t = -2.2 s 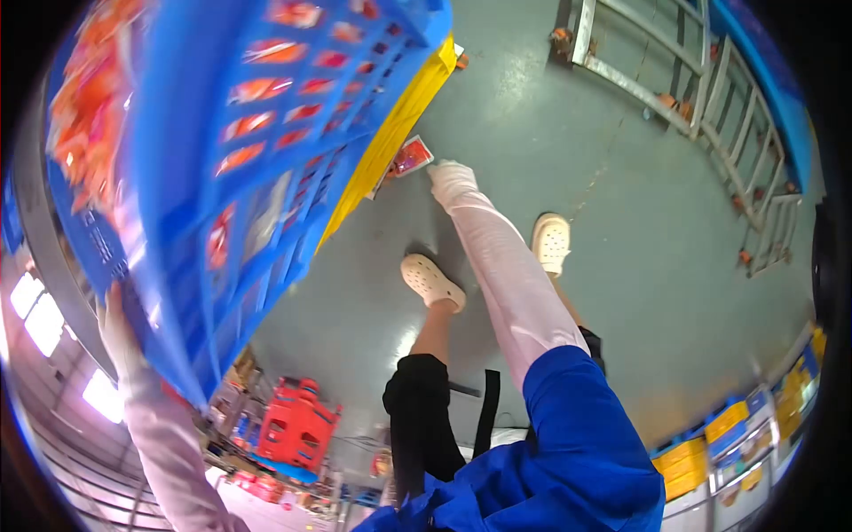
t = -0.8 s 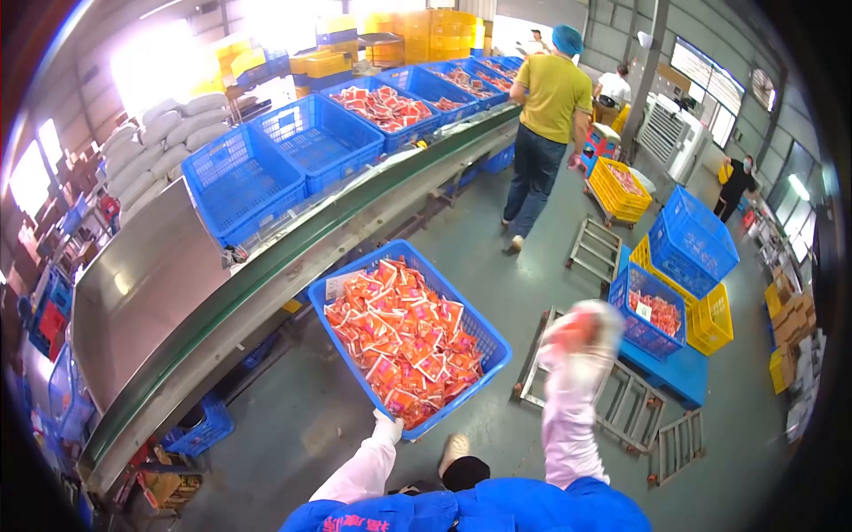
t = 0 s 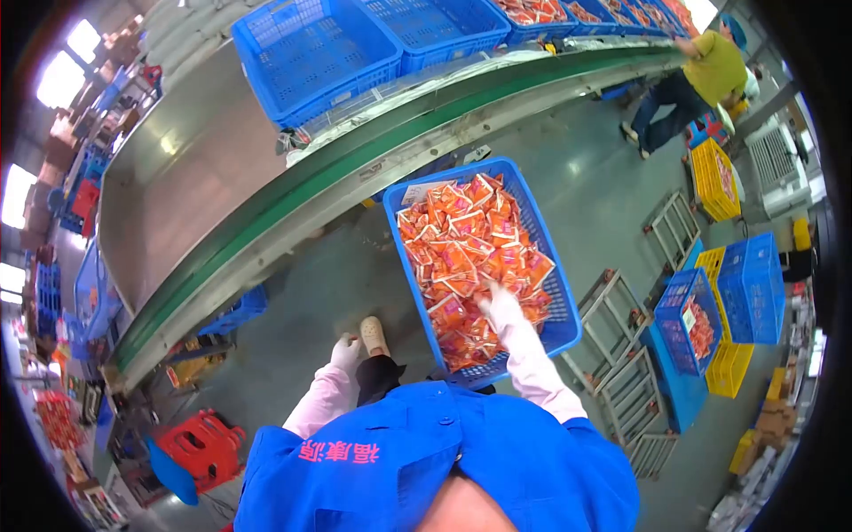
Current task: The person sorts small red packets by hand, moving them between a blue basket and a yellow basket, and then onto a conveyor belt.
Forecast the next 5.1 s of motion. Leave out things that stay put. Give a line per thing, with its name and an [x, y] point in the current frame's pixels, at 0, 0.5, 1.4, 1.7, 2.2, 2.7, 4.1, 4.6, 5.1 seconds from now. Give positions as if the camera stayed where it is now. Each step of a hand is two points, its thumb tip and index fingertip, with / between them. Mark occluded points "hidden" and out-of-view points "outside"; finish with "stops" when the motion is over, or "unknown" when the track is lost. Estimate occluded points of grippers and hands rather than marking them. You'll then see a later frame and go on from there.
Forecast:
empty blue basket: [317, 56] [317, 56] [317, 56] [317, 56] [307, 36] [318, 55] [317, 49] outside [503, 103]
left hand: [361, 336]/[359, 335] [284, 166]/[282, 158] [299, 116]/[294, 112] [294, 105]/[292, 99] [253, 42]/[249, 39] [283, 112]/[283, 96] [243, 89]/[248, 72] [242, 62]/[244, 50] [365, 80]/[389, 40]
right hand: [478, 297]/[490, 282] [449, 308]/[456, 303] [421, 229]/[426, 227] [405, 232]/[412, 234] [372, 86]/[392, 74] [345, 65]/[401, 48] [352, 101]/[412, 81] [352, 71]/[438, 55] [433, 292]/[522, 343]

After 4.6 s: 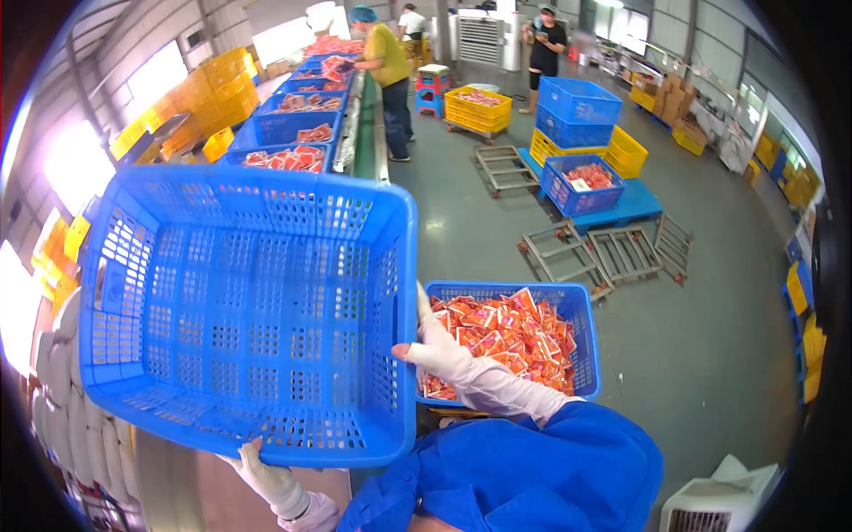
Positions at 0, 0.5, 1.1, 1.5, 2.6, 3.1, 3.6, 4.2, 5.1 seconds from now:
empty blue basket: [250, 313] [501, 255] [643, 299] [552, 289] outside [286, 527] [304, 487] stops
left hand: [251, 442]/[236, 431] [411, 344]/[369, 303] [631, 339]/[593, 304] [564, 352]/[502, 333] outside [243, 501]/[230, 494] [429, 370]/[433, 363] [445, 363]/[440, 354] [483, 373]/[468, 362]
right hand: [398, 349]/[410, 277] [585, 361]/[622, 316] [698, 395]/[709, 376] [660, 344]/[662, 313] [374, 463]/[356, 455] [539, 387]/[542, 381] [548, 365]/[567, 364] [531, 360]/[530, 360] [426, 356]/[429, 354]

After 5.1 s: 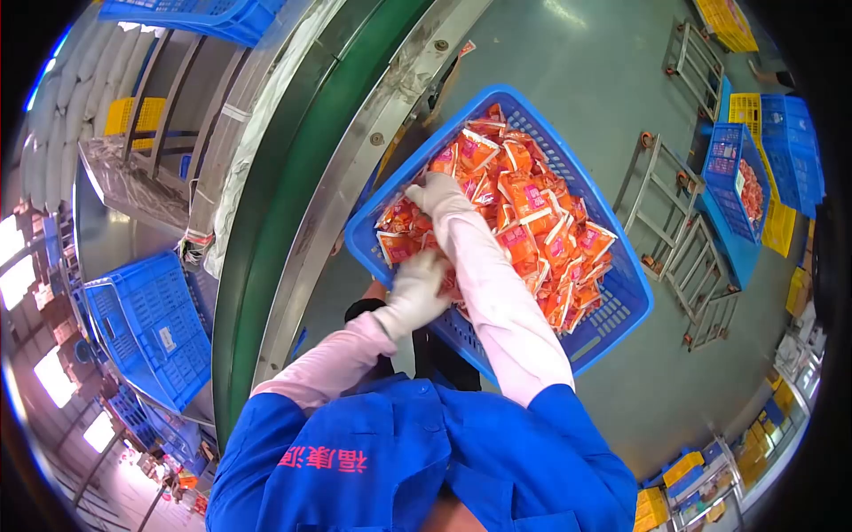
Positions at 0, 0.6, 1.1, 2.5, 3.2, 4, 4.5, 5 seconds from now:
blue basket full of red packets: [503, 237] [510, 241] [514, 248] [250, 137] [216, 163] [205, 159] [182, 148] [105, 123]
empty blue basket: [200, 13] [200, 13] [200, 13] [200, 13] [200, 13] [200, 13] [200, 13] outside
left hand: [449, 287]/[447, 255] [444, 169]/[439, 133] [454, 162]/[444, 164] [85, 225]/[100, 234] [118, 300]/[107, 284] [104, 274]/[108, 260] [103, 253]/[108, 241] [63, 194]/[57, 200]
right hand: [409, 187]/[422, 181] [586, 348]/[606, 349] [587, 371]/[588, 368] [571, 100]/[574, 96] [365, 321]/[420, 284] [194, 22]/outside [157, 47]/[180, 21] unknown

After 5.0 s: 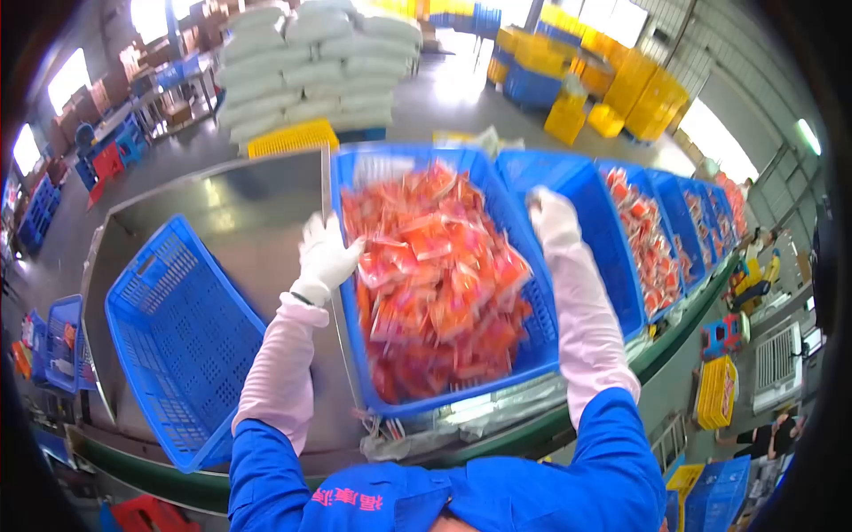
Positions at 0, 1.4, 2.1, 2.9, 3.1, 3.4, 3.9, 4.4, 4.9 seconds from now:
empty blue basket: [575, 239] [566, 256] stops
left hand: [357, 241]/[336, 218] [411, 273]/[406, 247] [440, 357]/[438, 335] [442, 381]/[435, 354] [434, 390]/[427, 363] [439, 419]/[431, 391] [456, 428]/[442, 402] [447, 404]/[434, 391] [449, 408]/[438, 401]
right hand: [530, 213]/[531, 203] [456, 261]/[453, 239] [483, 312]/[487, 292] [480, 391]/[488, 365] [501, 437]/[515, 421] outside outside outside outside

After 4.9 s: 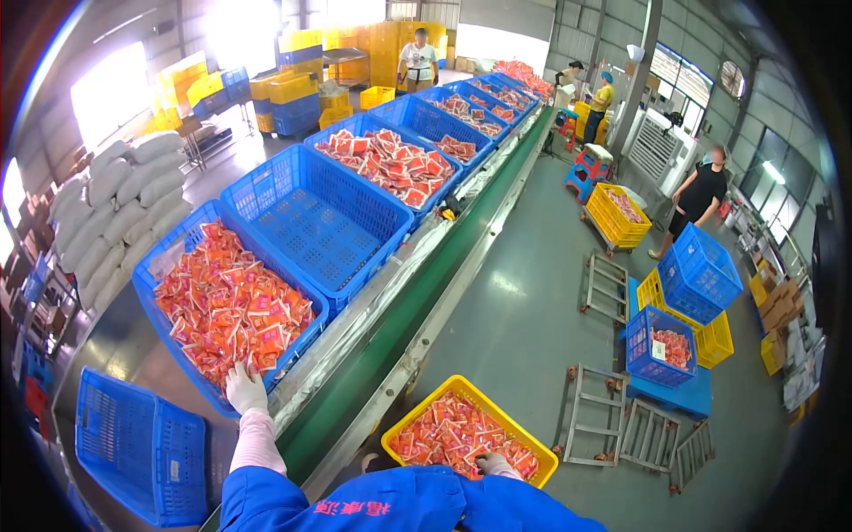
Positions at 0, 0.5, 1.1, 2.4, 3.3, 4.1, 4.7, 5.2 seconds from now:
empty blue basket: [141, 446] [141, 446] [141, 446] [141, 446] [141, 446] [141, 446] [129, 445] [87, 443]
left hand: [250, 366]/[242, 366] [251, 365]/[242, 366] [252, 365]/[243, 369] [251, 365]/[242, 366] [251, 366]/[239, 364] [260, 365]/[251, 360] [164, 453]/[148, 451] unknown
right hand: [475, 461]/[475, 459] [481, 481]/[486, 481] [477, 481]/[478, 480] [471, 482]/[474, 480] [475, 480]/[477, 481] [396, 477]/[386, 459] [410, 405]/[409, 393] [203, 500]/[205, 451]

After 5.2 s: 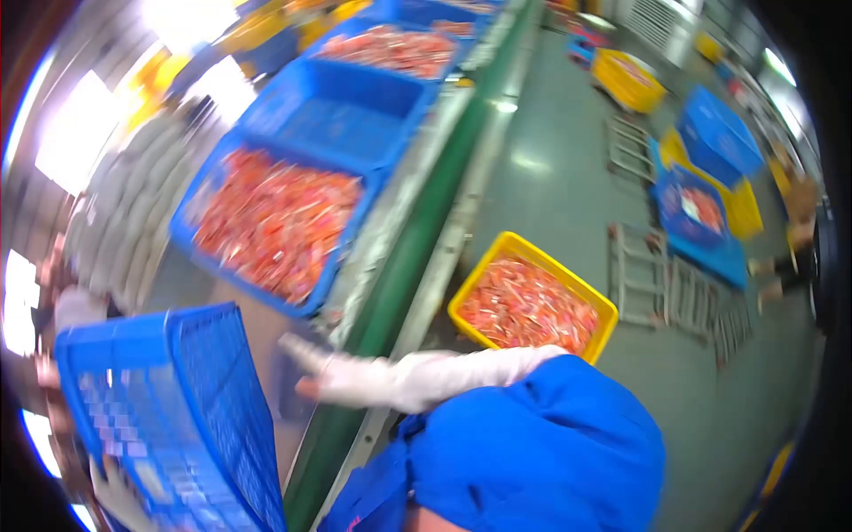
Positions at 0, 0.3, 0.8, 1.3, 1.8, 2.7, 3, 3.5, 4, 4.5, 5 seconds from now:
empty blue basket: [166, 419] [502, 524] [667, 302] [685, 298] [577, 197] [515, 158] stops
left hand: [107, 450]/[103, 447] outside/[145, 527] [727, 367]/[742, 356] [730, 309]/[721, 301] [596, 420]/[582, 418] [483, 495]/[478, 493] [537, 463]/[532, 463] [555, 432]/[549, 432] [561, 415]/[554, 415] [527, 413]/[516, 416] [548, 405]/[542, 405]
right hand: [302, 391]/[292, 339] [501, 508]/[400, 419] [713, 403]/[702, 362] [716, 349]/[705, 342] [604, 230]/[593, 230] [552, 371]/[548, 368] [560, 358]/[555, 355] [559, 330]/[553, 328] [551, 329]/[545, 328] [561, 320]/[555, 319] [591, 322]/[588, 319]

